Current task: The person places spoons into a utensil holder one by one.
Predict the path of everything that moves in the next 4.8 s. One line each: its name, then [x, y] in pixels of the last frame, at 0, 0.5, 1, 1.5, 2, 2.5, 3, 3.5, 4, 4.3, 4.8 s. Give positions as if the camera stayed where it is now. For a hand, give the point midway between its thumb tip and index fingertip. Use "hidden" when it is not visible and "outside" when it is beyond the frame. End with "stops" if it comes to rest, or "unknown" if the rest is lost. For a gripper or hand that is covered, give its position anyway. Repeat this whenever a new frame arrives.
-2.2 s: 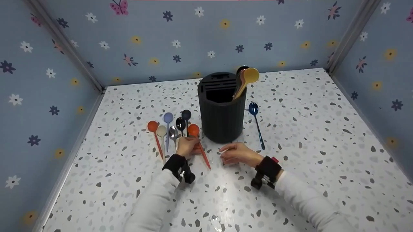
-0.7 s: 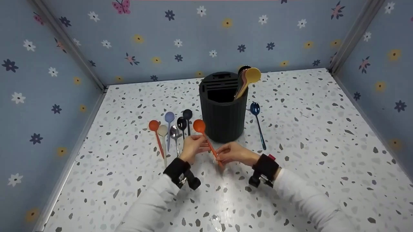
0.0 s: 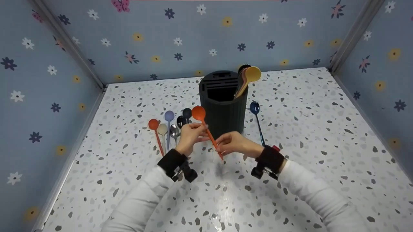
orange plastic spoon: [210, 134] [210, 122] [211, 113] [210, 99] [212, 86] [209, 72] [205, 67] [206, 72] [206, 84] [215, 95] [215, 95]
left hand: [202, 123] [204, 111] [203, 101] [203, 88] [204, 75] [201, 62] [198, 57] [199, 62] [198, 72] [191, 78] [183, 94]
right hand: [212, 144] [212, 134] [212, 125] [213, 113] [214, 101] [213, 88] [208, 81] [210, 78] [211, 82] [208, 91] [207, 107]

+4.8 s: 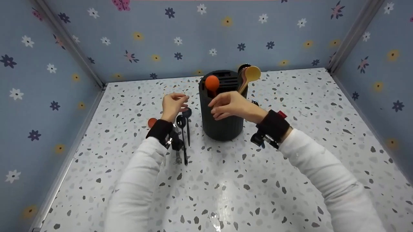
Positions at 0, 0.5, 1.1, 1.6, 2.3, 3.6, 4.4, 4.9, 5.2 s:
glossy black spoon: [184, 140] [184, 140] [184, 140] [184, 140] [187, 140] [198, 144] [204, 142] [209, 138] [210, 138]
left hand: [183, 93] [180, 109] [178, 121] [178, 128] [178, 130] [190, 135] [196, 133] [199, 131] [199, 128]
right hand: [207, 106] [207, 122] [210, 135] [213, 139] [214, 144] [212, 150] stops

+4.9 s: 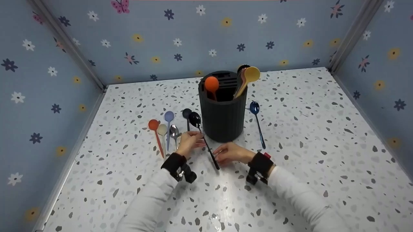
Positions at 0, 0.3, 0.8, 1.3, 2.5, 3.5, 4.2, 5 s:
glossy black spoon: [205, 141] [206, 140] [206, 134] [206, 126] [211, 94] [209, 63] [210, 71] [208, 92]
left hand: [199, 132] [199, 130] [199, 124] [199, 115] [205, 84] [205, 56] [204, 61] [193, 82]
right hand: [211, 154] [211, 154] [211, 150] [210, 144] [213, 117] [212, 86] [210, 86] [210, 90]

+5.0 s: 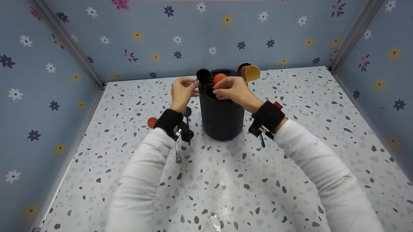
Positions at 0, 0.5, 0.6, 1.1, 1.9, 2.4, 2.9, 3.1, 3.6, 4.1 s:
left hand: [193, 80] [183, 91] [183, 94] [180, 108] [171, 122] [169, 128] [170, 133] [170, 134] [171, 136] [172, 137]
right hand: [210, 88] [210, 95] [210, 97] [209, 115] [216, 127] [218, 131] [219, 134] [220, 136] [221, 138] [222, 142]

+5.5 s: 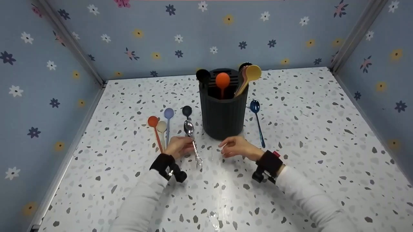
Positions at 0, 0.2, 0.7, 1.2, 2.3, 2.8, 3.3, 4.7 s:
ornate silver spoon: [194, 143] [196, 142] [206, 141] [210, 138] [214, 114] [216, 98] [211, 81] [206, 79]
left hand: [189, 137] [193, 136] [201, 134] [205, 131] [209, 107] [211, 90] [206, 73] [200, 72]
right hand: [217, 147] [216, 148] [211, 152] [210, 149] [215, 127] [218, 110] [214, 94] [210, 85]

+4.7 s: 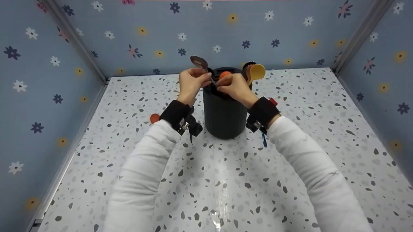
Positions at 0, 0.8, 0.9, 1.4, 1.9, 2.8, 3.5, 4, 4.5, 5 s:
ornate silver spoon: [211, 77] [214, 89] stops
cream plastic spoon: [169, 133] [169, 133] [169, 133] [169, 133] [169, 133] [169, 133] [171, 138] [179, 139] [205, 132] [204, 134]
left hand: [204, 70] [184, 87] [182, 92] [176, 105] [168, 113] unknown
right hand: [213, 83] [208, 102] [208, 108] [214, 118] [216, 127] [222, 136] [225, 137] [226, 140] [225, 143] [223, 146]

